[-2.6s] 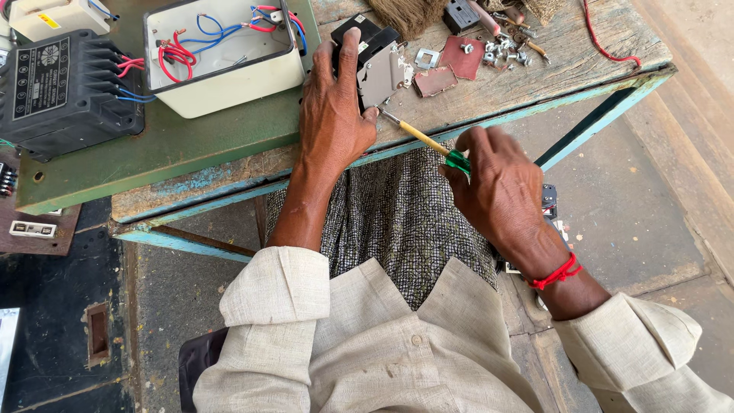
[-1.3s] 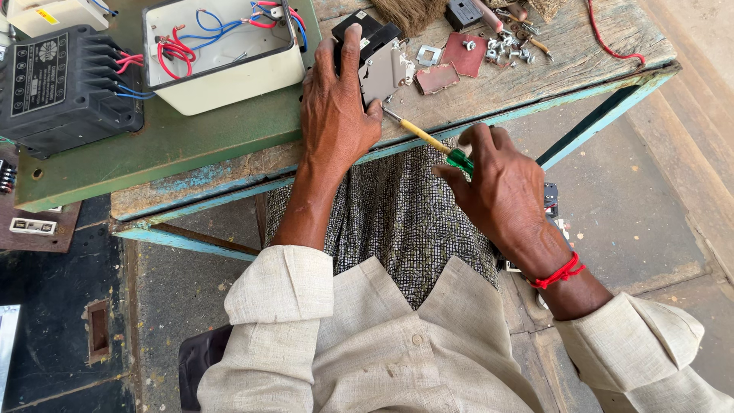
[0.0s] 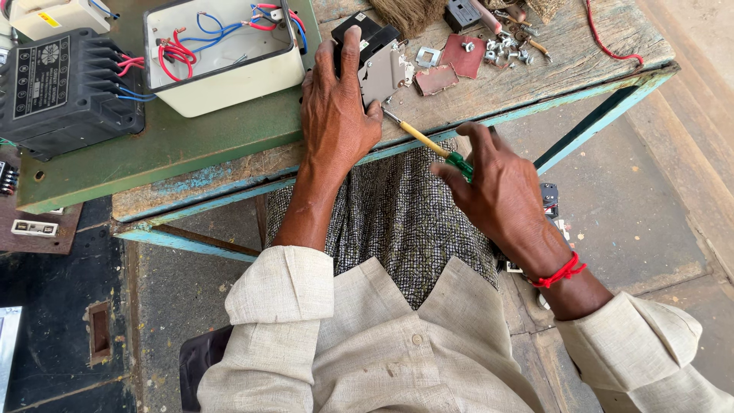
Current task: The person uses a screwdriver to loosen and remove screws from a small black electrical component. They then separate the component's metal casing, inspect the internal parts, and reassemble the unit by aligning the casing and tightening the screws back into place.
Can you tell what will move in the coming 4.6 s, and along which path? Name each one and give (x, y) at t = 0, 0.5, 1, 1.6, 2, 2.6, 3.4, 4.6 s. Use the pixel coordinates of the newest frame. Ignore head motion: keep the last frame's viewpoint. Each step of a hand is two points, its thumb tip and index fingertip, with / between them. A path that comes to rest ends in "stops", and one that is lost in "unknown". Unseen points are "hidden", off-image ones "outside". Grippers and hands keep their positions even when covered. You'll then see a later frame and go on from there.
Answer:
green-handled screwdriver with yellow shaft: (430, 142) (430, 141) (434, 142) (441, 139) (435, 127) (433, 120) (426, 120) (434, 121)
right hand: (436, 167)/(466, 137) (441, 165)/(459, 157) (448, 173)/(468, 154) (450, 169)/(474, 153) (444, 159)/(464, 147) (440, 152)/(459, 141) (448, 135)/(446, 147) (436, 155)/(471, 118)

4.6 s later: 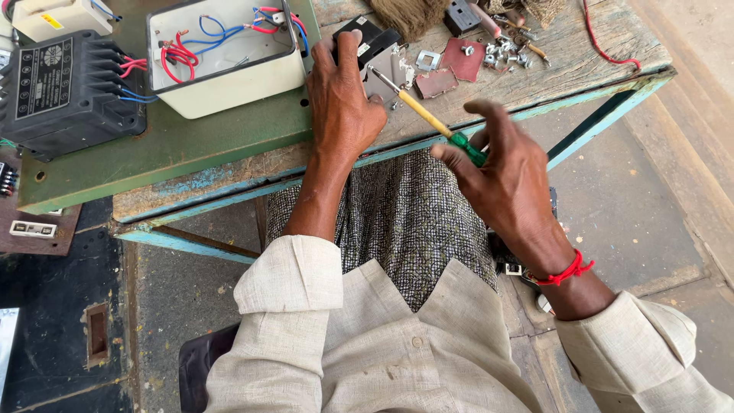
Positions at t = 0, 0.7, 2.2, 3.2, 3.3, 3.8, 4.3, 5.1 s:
green-handled screwdriver with yellow shaft: (435, 122) (426, 126) (453, 99) (466, 82) (477, 62) (401, 8) (384, 10) (384, 10)
grey metal casing plate: (382, 75) (382, 75) (383, 66) (383, 60) (385, 60) (385, 70) stops
left hand: (373, 96)/(357, 35) (366, 96)/(334, 13) (377, 74)/(342, 22) (376, 71)/(338, 23) (375, 71)/(336, 24) (386, 77)/(340, 36) (380, 74)/(344, 31) (385, 82)/(338, 16)
right hand: (437, 154)/(471, 118) (446, 137)/(454, 143) (437, 145)/(476, 121) (469, 119)/(484, 108) (489, 104)/(501, 104) (426, 42)/(433, 35) (382, 61)/(395, 70) (381, 69)/(388, 79)

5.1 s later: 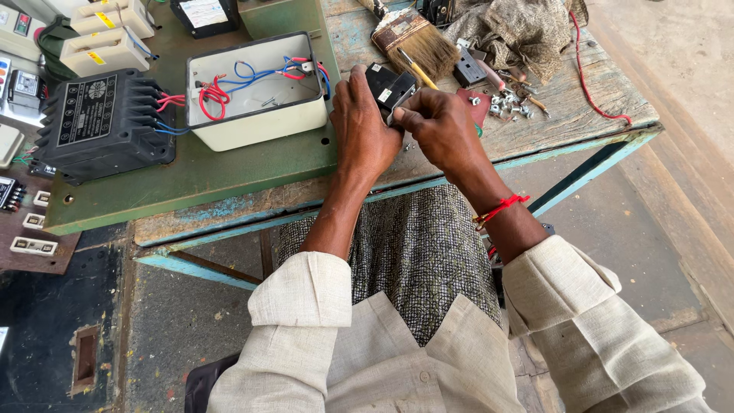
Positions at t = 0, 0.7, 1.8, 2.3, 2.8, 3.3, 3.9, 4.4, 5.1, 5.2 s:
small black electrical component: (390, 91) (388, 91) (375, 83) (364, 77) (381, 120) (381, 163) (381, 165) (381, 164) (371, 166) (371, 167)
grey metal casing plate: (400, 109) (401, 108) (397, 96) (392, 91) (395, 94) (388, 133) (393, 130) (384, 127) (374, 127) (373, 127)
left hand: (397, 120)/(358, 62) (397, 120)/(358, 64) (397, 108)/(353, 65) (393, 98)/(350, 66) (392, 101)/(373, 88) (388, 137)/(375, 124) (349, 126)/(383, 126) (350, 138)/(363, 112) (347, 144)/(350, 112) (350, 144)/(351, 112)
right hand: (395, 110)/(400, 118) (397, 114)/(401, 118) (403, 130)/(411, 136) (424, 136)/(430, 133) (440, 113)/(443, 101) (385, 181)/(414, 95) (394, 159)/(409, 104) (387, 160)/(401, 102) (381, 163)/(393, 96) (381, 163)/(393, 96)

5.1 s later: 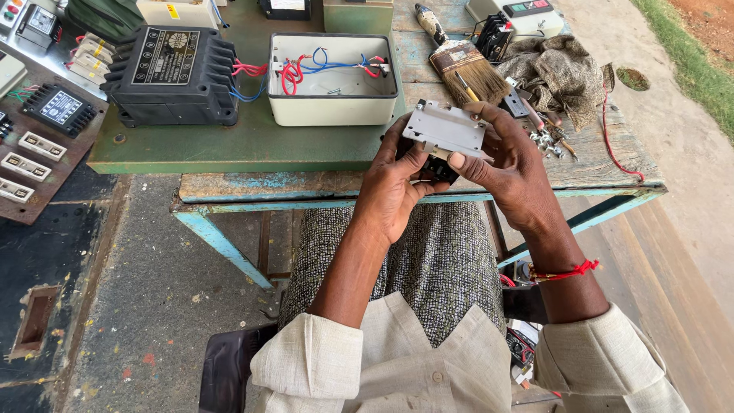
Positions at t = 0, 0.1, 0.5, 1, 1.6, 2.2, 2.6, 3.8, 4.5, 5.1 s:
small black electrical component: (434, 165) (432, 166) (430, 169) (435, 171) (449, 180) (452, 181) (439, 175) stops
grey metal casing plate: (447, 130) (446, 129) (446, 134) (456, 131) (466, 122) (451, 120) (416, 115) (414, 113) (414, 115) (410, 118)
left hand: (419, 139)/(418, 113) (421, 140)/(418, 114) (420, 150)/(419, 121) (422, 157)/(422, 128) (434, 170)/(439, 140) (436, 176)/(440, 147) (431, 168)/(424, 139) (429, 172)/(415, 143) stops
right hand: (454, 161)/(468, 107) (454, 161)/(468, 107) (455, 166)/(465, 109) (473, 153)/(478, 97) (484, 97)/(469, 83) (483, 86)/(480, 78) (448, 177)/(454, 160) (449, 179)/(453, 165) (447, 181)/(460, 165) (443, 181)/(451, 168)

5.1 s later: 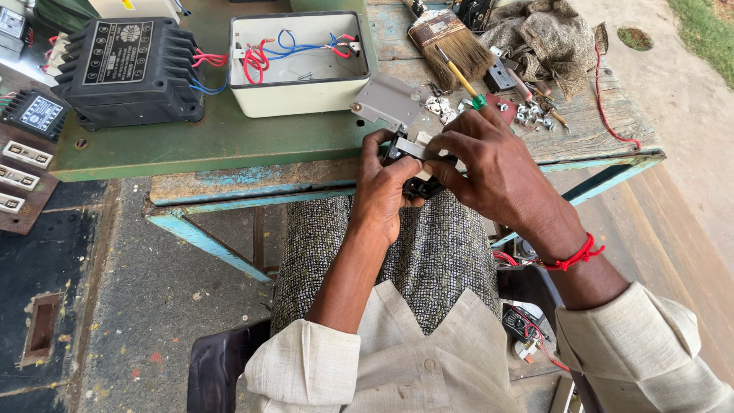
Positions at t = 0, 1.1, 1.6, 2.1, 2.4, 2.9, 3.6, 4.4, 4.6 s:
small black electrical component: (416, 161) (416, 158) (414, 160) (411, 161) (416, 160) (419, 166) (430, 155) stops
grey metal casing plate: (388, 102) (388, 97) (389, 100) (386, 103) (389, 101) (364, 132) (365, 125) (354, 125) (356, 126)
left hand: (415, 161)/(396, 132) (414, 160)/(393, 132) (417, 162)/(394, 134) (415, 164)/(394, 135) (422, 176)/(404, 129) (423, 185)/(410, 148) (421, 180)/(409, 149) (419, 181)/(415, 116) (424, 186)/(415, 120)
right hand: (426, 167)/(434, 152) (430, 164)/(441, 146) (425, 165)/(436, 154) (430, 167)/(431, 148) (434, 161)/(438, 148) (431, 180)/(433, 149) (429, 184)/(436, 142) (434, 177)/(435, 141) (434, 178)/(434, 142)

